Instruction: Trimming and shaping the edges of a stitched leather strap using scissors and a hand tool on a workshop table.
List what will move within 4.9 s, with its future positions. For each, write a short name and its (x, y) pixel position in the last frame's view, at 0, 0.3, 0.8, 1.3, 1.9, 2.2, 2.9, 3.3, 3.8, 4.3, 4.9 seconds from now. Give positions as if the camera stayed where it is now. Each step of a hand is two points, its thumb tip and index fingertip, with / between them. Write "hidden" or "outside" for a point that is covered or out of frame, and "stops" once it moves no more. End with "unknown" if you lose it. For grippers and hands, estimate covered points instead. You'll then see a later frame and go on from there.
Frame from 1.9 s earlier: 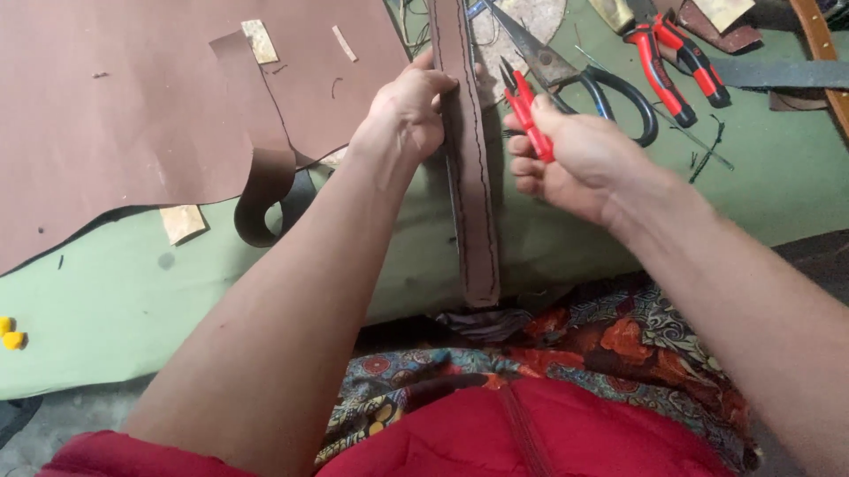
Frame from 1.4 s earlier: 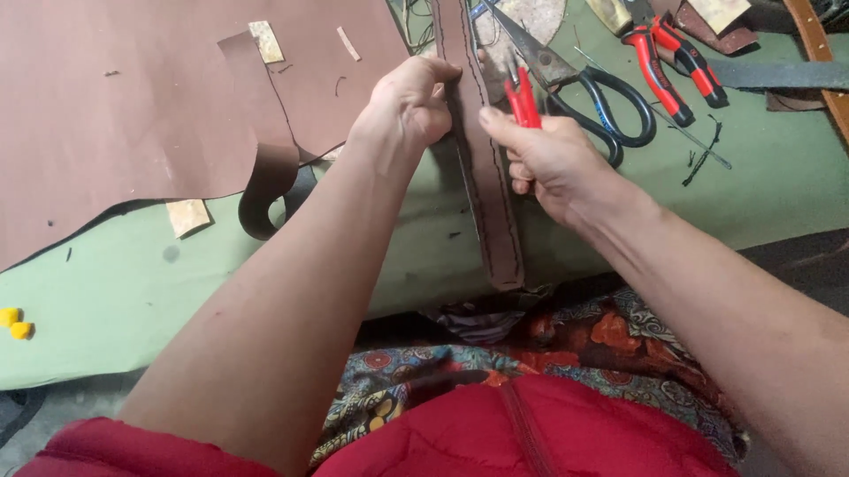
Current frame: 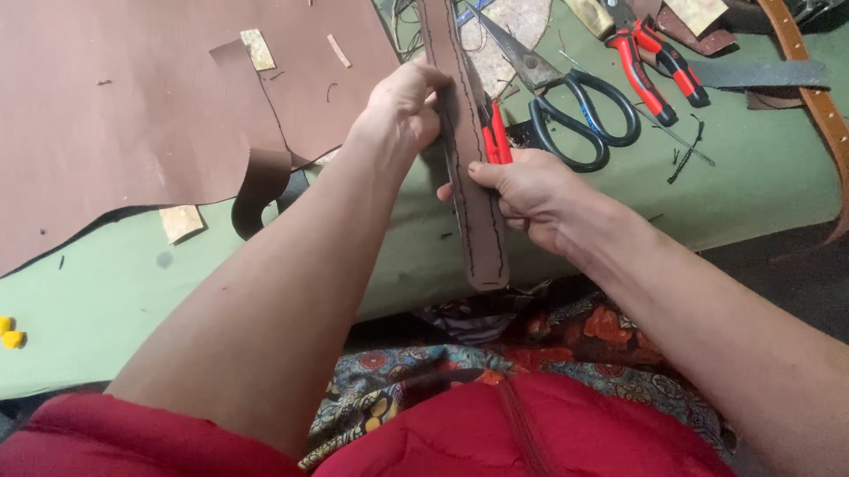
small red thread snips: (496, 138) (497, 138) (497, 138) (508, 150) (511, 141) (504, 158) (494, 168) (498, 152) (493, 153) (511, 125) (504, 97)
left hand: (445, 81)/(443, 59) (435, 139)/(434, 114) (447, 174)/(441, 167) (450, 172)/(444, 170) (448, 136)/(448, 137) (460, 139)/(450, 125) (444, 120)/(437, 103) (457, 82)/(452, 89) (450, 66)/(442, 71) (449, 70)/(447, 67) (453, 52)/(449, 56)
right hand: (471, 162)/(461, 161) (469, 164)/(464, 165) (472, 159)/(479, 168) (478, 168)/(486, 181) (493, 166)/(495, 183) (476, 182)/(481, 188) (471, 182)/(462, 182) (478, 175)/(464, 175) (473, 176)/(463, 176) (492, 152)/(493, 142) (510, 83)/(480, 106)

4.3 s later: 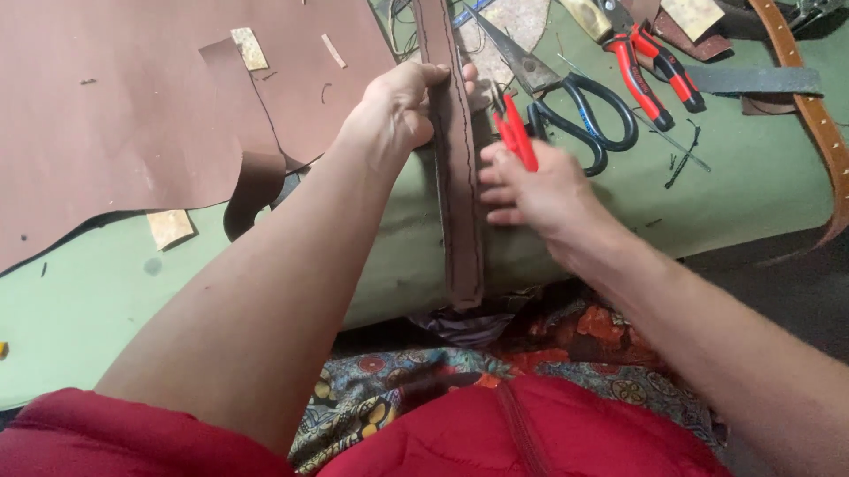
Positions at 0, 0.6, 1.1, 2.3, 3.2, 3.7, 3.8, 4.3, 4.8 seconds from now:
stitched brown leather strap: (456, 143) (462, 139) (469, 135) (475, 138) (486, 143) (488, 143) (487, 144) (484, 136) (486, 133)
small red thread snips: (513, 130) (505, 102) (491, 99) (472, 80) (479, 77) (580, 38) (573, 42) (574, 53) (574, 53)
large scissors with dark blue handles: (543, 80) (543, 80) (543, 80) (543, 80) (543, 80) (543, 80) (543, 80) (548, 79) (540, 103)
left hand: (448, 72)/(446, 69) (452, 54)/(449, 57) (451, 45)/(441, 45) (461, 56)/(449, 56) (466, 58)/(453, 63) (467, 66)/(450, 72) (468, 66)/(451, 73) (464, 62)/(443, 59) (463, 53)/(442, 54)
right hand: (494, 157)/(494, 146) (512, 87)/(482, 110) (488, 86)/(487, 115) (476, 83)/(482, 114) (496, 65)/(486, 110) (591, 31)/(605, 68) (581, 59)/(597, 75) (575, 145)/(605, 138) (538, 127)/(560, 178)

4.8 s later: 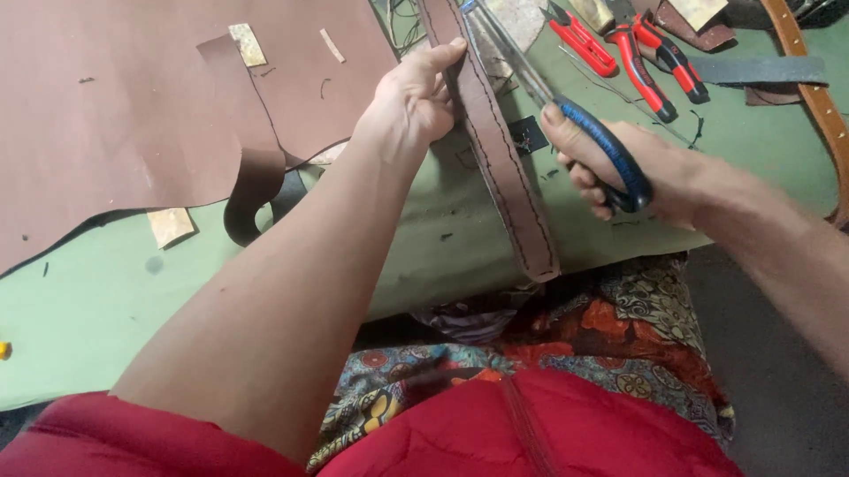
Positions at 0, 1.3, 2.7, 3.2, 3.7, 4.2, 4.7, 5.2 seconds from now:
large scissors with dark blue handles: (544, 95) (519, 113) (513, 109) (511, 109) (511, 109) (505, 100) (505, 79) (504, 73)
left hand: (464, 45)/(443, 46) (463, 39)/(449, 46) (467, 39)/(456, 50) (464, 43)/(456, 50) (465, 44)/(457, 49) (467, 43)/(455, 51) (473, 39)/(468, 48) (473, 41)/(467, 46)
right hand: (542, 119)/(564, 171) (513, 148)/(572, 181) (492, 127)/(558, 177) (482, 136)/(548, 182) (488, 143)/(546, 183) (476, 110)/(529, 177) (496, 77)/(524, 165) (489, 76)/(526, 159)

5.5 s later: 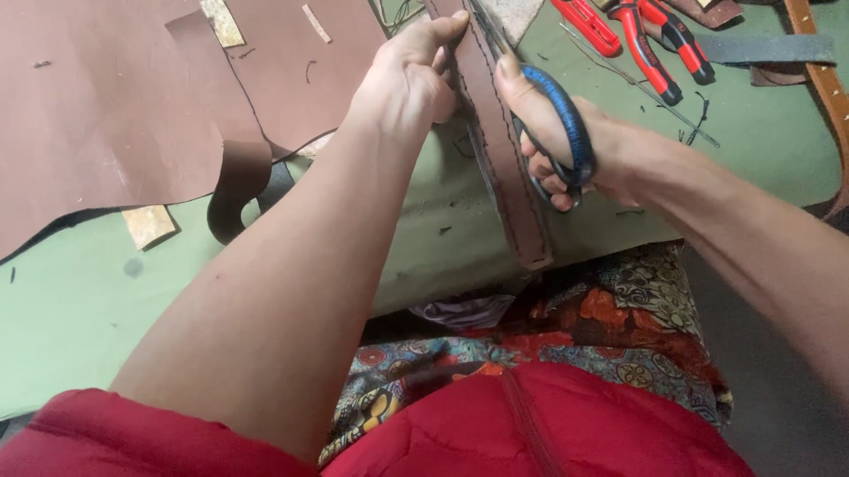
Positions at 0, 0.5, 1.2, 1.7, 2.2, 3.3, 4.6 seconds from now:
stitched brown leather strap: (490, 111) (488, 111) (479, 112) (482, 112) (488, 110) (487, 111) (476, 94)
small red thread snips: (586, 24) (586, 24) (586, 24) (586, 24) (586, 24) (586, 24) (550, 41)
large scissors with dark blue handles: (508, 56) (507, 65) (503, 78) (505, 72) (509, 50) (525, 1) (525, 1)
right hand: (500, 51)/(527, 152) (487, 72)/(518, 149) (475, 92)/(535, 162) (479, 81)/(540, 156) (507, 46)/(523, 152) (608, 14)/(626, 40) (558, 66)/(546, 60)

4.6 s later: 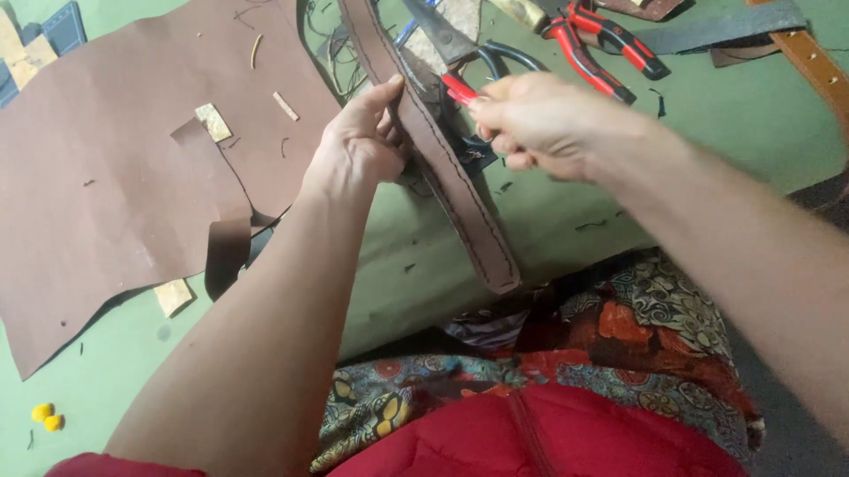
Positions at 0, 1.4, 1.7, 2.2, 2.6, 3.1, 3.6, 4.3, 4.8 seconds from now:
stitched brown leather strap: (427, 140) (434, 151) (433, 154) (437, 149) (430, 147) (434, 147) (426, 157) (433, 165) (440, 165)
small red thread snips: (462, 91) (410, 92) (417, 96) (427, 92) (429, 95) (425, 104) (430, 131) (409, 115) (420, 117)
left hand: (402, 79)/(400, 93) (402, 80)/(386, 87) (405, 79)/(390, 90) (400, 78)/(377, 80) (402, 77)/(382, 83) (404, 78)/(390, 88) (404, 87)/(394, 102) (416, 93)/(406, 108) (423, 98)/(412, 108)
right hand: (477, 110)/(477, 101) (421, 96)/(427, 119) (424, 102)/(429, 115) (423, 78)/(423, 108) (428, 87)/(431, 116) (423, 101)/(432, 131) (419, 110)/(425, 142) (420, 113)/(430, 151) (428, 120)/(441, 155)

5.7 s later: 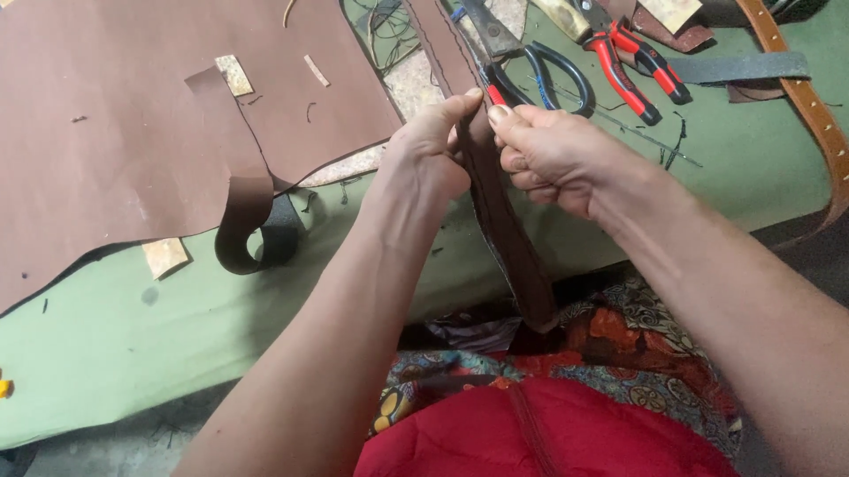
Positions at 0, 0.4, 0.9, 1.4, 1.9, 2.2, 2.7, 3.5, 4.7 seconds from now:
small red thread snips: (496, 98) (507, 120) (523, 103) (533, 70) (533, 56) (536, 48) (542, 47) (520, 106) (490, 129)
left hand: (480, 94)/(465, 106) (472, 95)/(461, 106) (467, 89)/(455, 100) (478, 80)/(466, 89) (477, 68)/(452, 71) (471, 68)/(448, 71) (471, 74)/(451, 69) (471, 71)/(457, 70) (463, 104)/(454, 104)
right hand: (492, 106)/(499, 140) (496, 90)/(494, 137) (501, 93)/(506, 128) (481, 101)/(508, 111) (483, 81)/(502, 90) (488, 78)/(523, 94) (490, 74)/(509, 82) (515, 73)/(508, 125) (491, 119)/(498, 162)

